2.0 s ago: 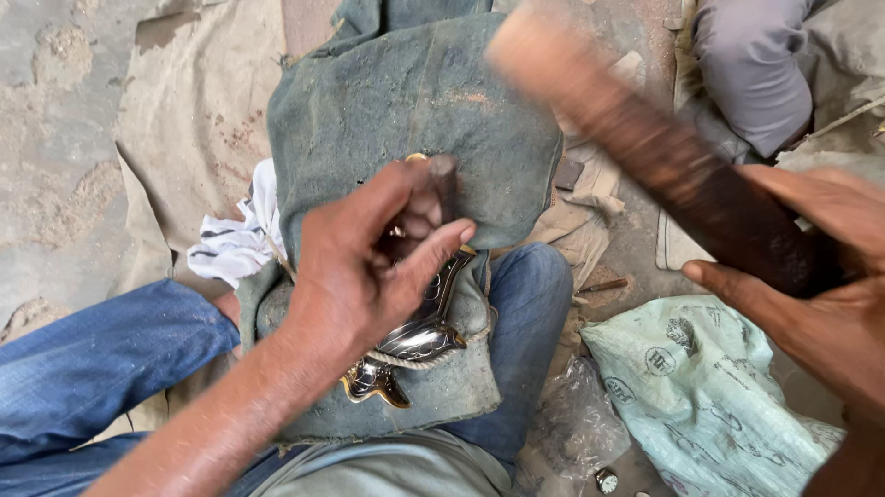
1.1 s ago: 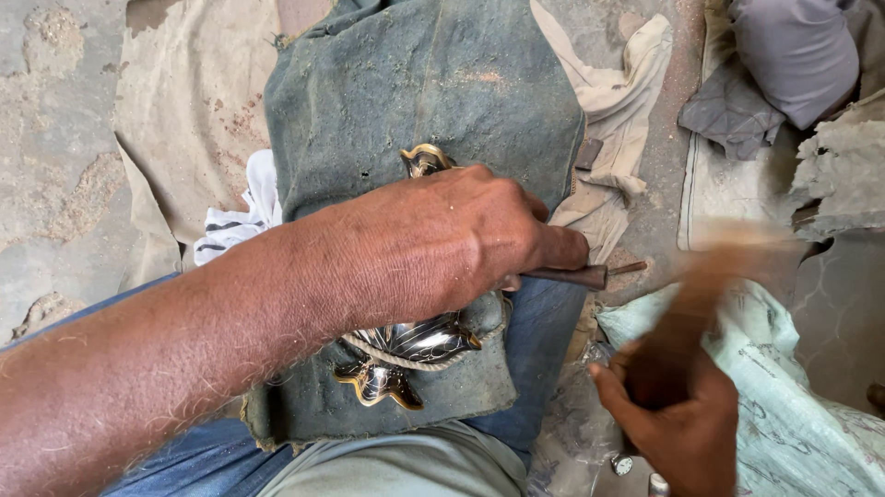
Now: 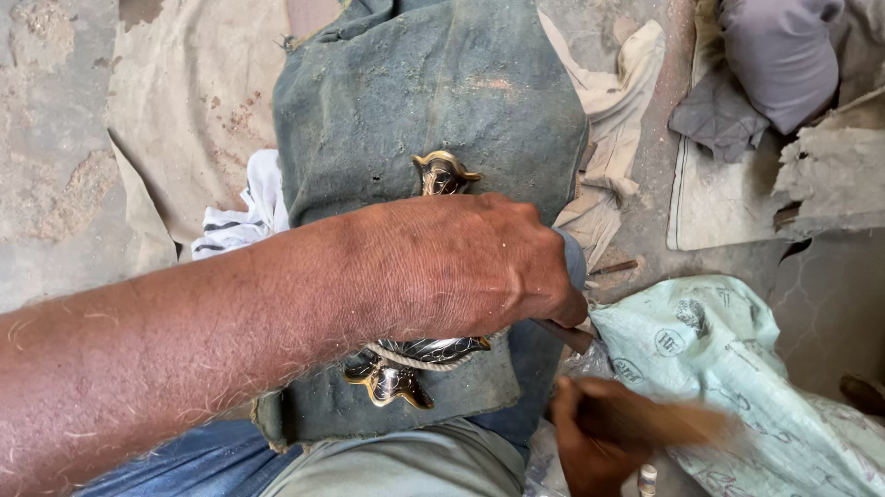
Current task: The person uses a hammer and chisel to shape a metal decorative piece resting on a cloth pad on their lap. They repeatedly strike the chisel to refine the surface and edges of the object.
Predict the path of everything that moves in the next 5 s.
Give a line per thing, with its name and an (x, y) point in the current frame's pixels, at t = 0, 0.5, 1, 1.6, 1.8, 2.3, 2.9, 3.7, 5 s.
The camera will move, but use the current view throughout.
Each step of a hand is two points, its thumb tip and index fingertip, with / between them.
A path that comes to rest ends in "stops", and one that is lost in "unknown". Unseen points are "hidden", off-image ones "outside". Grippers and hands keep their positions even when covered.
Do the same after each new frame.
dark metal chisel: (553, 327) (555, 279) (551, 294) (538, 252) (525, 226) (508, 210) (473, 199) (450, 217) (544, 272)
wooden mallet stick: (639, 420) (666, 370) (694, 393) (657, 328) (756, 300) (658, 227) (649, 172) (672, 166) (722, 363)
left hand: (552, 303)/(592, 323) (532, 295)/(595, 266) (524, 296)/(584, 282) (513, 251)/(557, 232) (521, 253)/(546, 203) (497, 248)/(506, 200) (480, 245)/(467, 193) (470, 245)/(437, 233) (514, 292)/(571, 260)
right hand: (561, 382)/(591, 386) (563, 397)/(596, 370) (575, 394)/(604, 382) (594, 375)/(617, 350) (649, 338)/(705, 280) (683, 286)/(707, 200) (715, 240)/(694, 162) (754, 192)/(761, 168) (587, 388)/(622, 372)

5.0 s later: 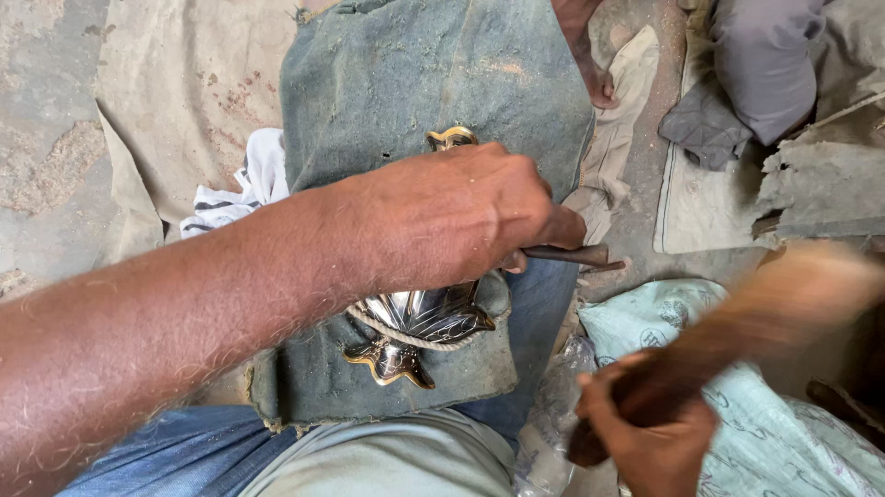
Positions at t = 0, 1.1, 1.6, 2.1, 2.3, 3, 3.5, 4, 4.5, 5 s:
dark metal chisel: (550, 253) (553, 248) (552, 261) (542, 244) (540, 219) (478, 173) (468, 174) (478, 171) (495, 181) (532, 229)
wooden mallet stick: (712, 352) (625, 349) (616, 369) (619, 318) (681, 287) (750, 104) (858, 91) (789, 255) (775, 175) (736, 274)
left hand: (520, 272)/(577, 241) (524, 265)/(583, 236) (534, 238)/(575, 259) (518, 253)/(578, 227) (529, 234)/(583, 190) (481, 212)/(470, 167) (478, 213)/(455, 174) (487, 224)/(496, 161) (492, 226)/(497, 174) (496, 236)/(558, 201)
right hand: (581, 376)/(616, 360) (546, 392)/(585, 357) (527, 389)/(561, 369) (559, 367)/(585, 349) (600, 337)/(647, 296) (690, 215)/(703, 151) (748, 196)/(738, 152) (759, 261)/(785, 184) (671, 266)/(705, 215) (615, 334)/(642, 311)

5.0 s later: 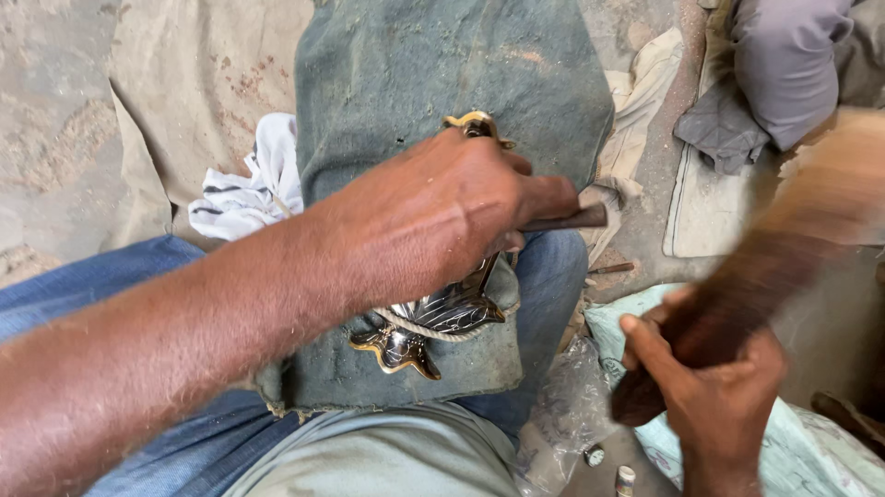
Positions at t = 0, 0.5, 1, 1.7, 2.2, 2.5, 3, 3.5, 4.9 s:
dark metal chisel: (548, 221) (553, 296) (545, 191) (543, 214) (520, 188) (494, 171) (451, 169) (476, 176) (545, 299)
wooden mallet stick: (754, 276) (647, 403) (736, 325) (692, 257) (752, 171) (808, 119) (877, 102) (664, 155) (613, 331)
left hand: (511, 227)/(576, 193) (537, 260)/(585, 284) (537, 223)/(583, 159) (515, 229)/(576, 180) (508, 226)/(539, 157) (490, 216)/(484, 163) (470, 205)/(438, 180) (478, 218)/(465, 168) (504, 261)/(563, 274)
right hand: (626, 334)/(654, 312) (562, 365)/(595, 366) (621, 347)/(682, 300) (627, 315)/(679, 266) (688, 267)/(725, 233) (729, 241)/(748, 188) (740, 218)/(751, 175) (703, 213)/(712, 168) (595, 328)/(616, 331)

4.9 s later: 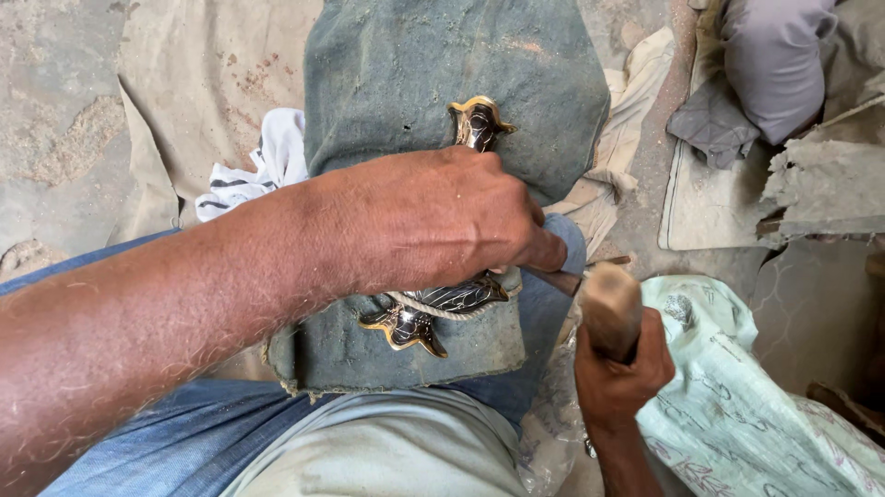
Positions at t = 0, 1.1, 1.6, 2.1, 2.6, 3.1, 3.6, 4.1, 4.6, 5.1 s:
dark metal chisel: (548, 276) (424, 182) (473, 182) (516, 200) (537, 248) (537, 240) (547, 259) (536, 231) (448, 188) (469, 205)
wooden mallet stick: (611, 315) (776, 67) (736, 100) (652, 218) (627, 292) (712, 337) (702, 355) (729, 314) (786, 276) (581, 159)
left hand: (508, 240)/(564, 252) (460, 207)/(420, 184) (483, 222)/(473, 169) (506, 240)/(518, 184) (518, 269)/(578, 232) (520, 274)/(576, 222) (516, 282)/(581, 245) (507, 263)/(561, 204) (472, 221)/(434, 198) (484, 230)/(458, 205)
right hand: (594, 313)/(615, 314) (674, 152)/(665, 86) (694, 202)/(697, 158) (661, 295)/(684, 237) (611, 325)/(629, 321) (601, 353)/(661, 326) (574, 376)/(609, 357) (603, 358)/(620, 345) (706, 287)/(761, 231) (685, 177)/(658, 134)

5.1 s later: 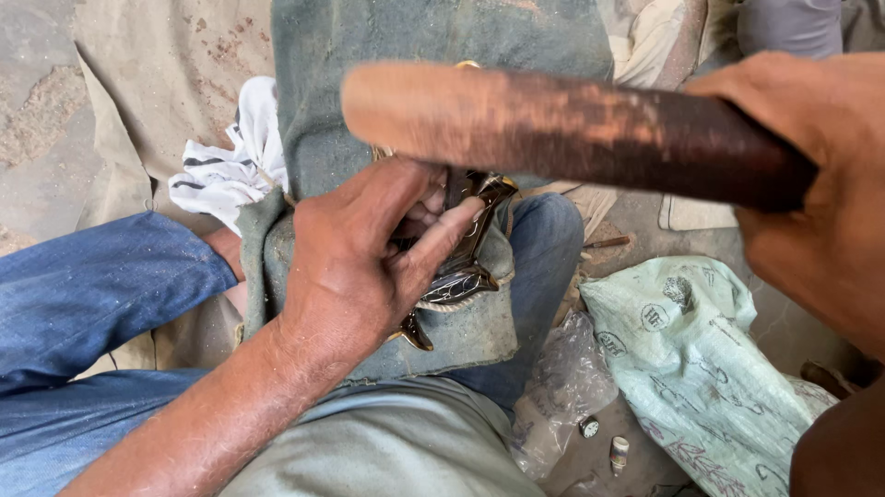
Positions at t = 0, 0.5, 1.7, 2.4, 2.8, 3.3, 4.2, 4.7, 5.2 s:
dark metal chisel: (455, 186) (499, 173) (535, 294) (539, 217) (549, 253) (551, 244) (457, 184) (438, 180) (478, 174)
wooden mallet stick: (581, 134) (669, 140) (665, 400) (599, 312) (640, 345) (693, 349) (758, 297) (673, 96) (644, 124)
left hand: (472, 214)/(443, 186) (493, 220)/(494, 161) (516, 262)/(561, 290) (538, 241)/(585, 189) (519, 255)/(593, 236) (522, 218)/(593, 216) (482, 220)/(456, 171) (469, 211)/(439, 161) (489, 221)/(473, 163)
right hand: (697, 154)/(668, 104) (699, 246)/(711, 208) (585, 335)/(617, 339) (553, 339)/(575, 305) (533, 368)/(569, 349) (593, 348)/(629, 335) (714, 297)/(776, 249) (769, 178)/(780, 108) (747, 204)/(724, 131)

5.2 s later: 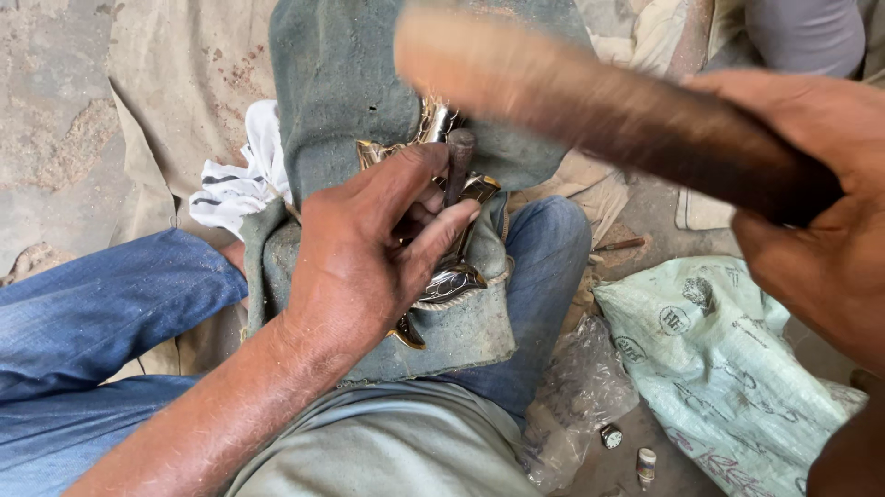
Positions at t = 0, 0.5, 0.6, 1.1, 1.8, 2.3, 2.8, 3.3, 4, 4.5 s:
dark metal chisel: (456, 174) (511, 191) (521, 205) (534, 263) (546, 210) (546, 248) (543, 242) (525, 199) (463, 180) (500, 181)
wooden mallet stick: (622, 117) (727, 164) (759, 183) (622, 284) (684, 340) (654, 316) (648, 286) (673, 207) (676, 142) (776, 150)
left hand: (471, 219)/(450, 163) (493, 227)/(516, 174) (494, 237)/(543, 179) (511, 255)/(560, 245) (548, 243)/(592, 200) (520, 254)/(585, 236) (532, 211)/(589, 218) (496, 235)/(549, 170) (484, 213)/(447, 183) (504, 218)/(492, 175)
right hand: (734, 192)/(701, 118) (677, 263)/(714, 222) (656, 281)/(681, 254) (579, 312)/(592, 300) (559, 336)/(596, 327) (553, 324)/(576, 317) (567, 315)/(594, 295) (633, 286)/(644, 251) (732, 238)/(749, 212) (706, 218)/(704, 196)

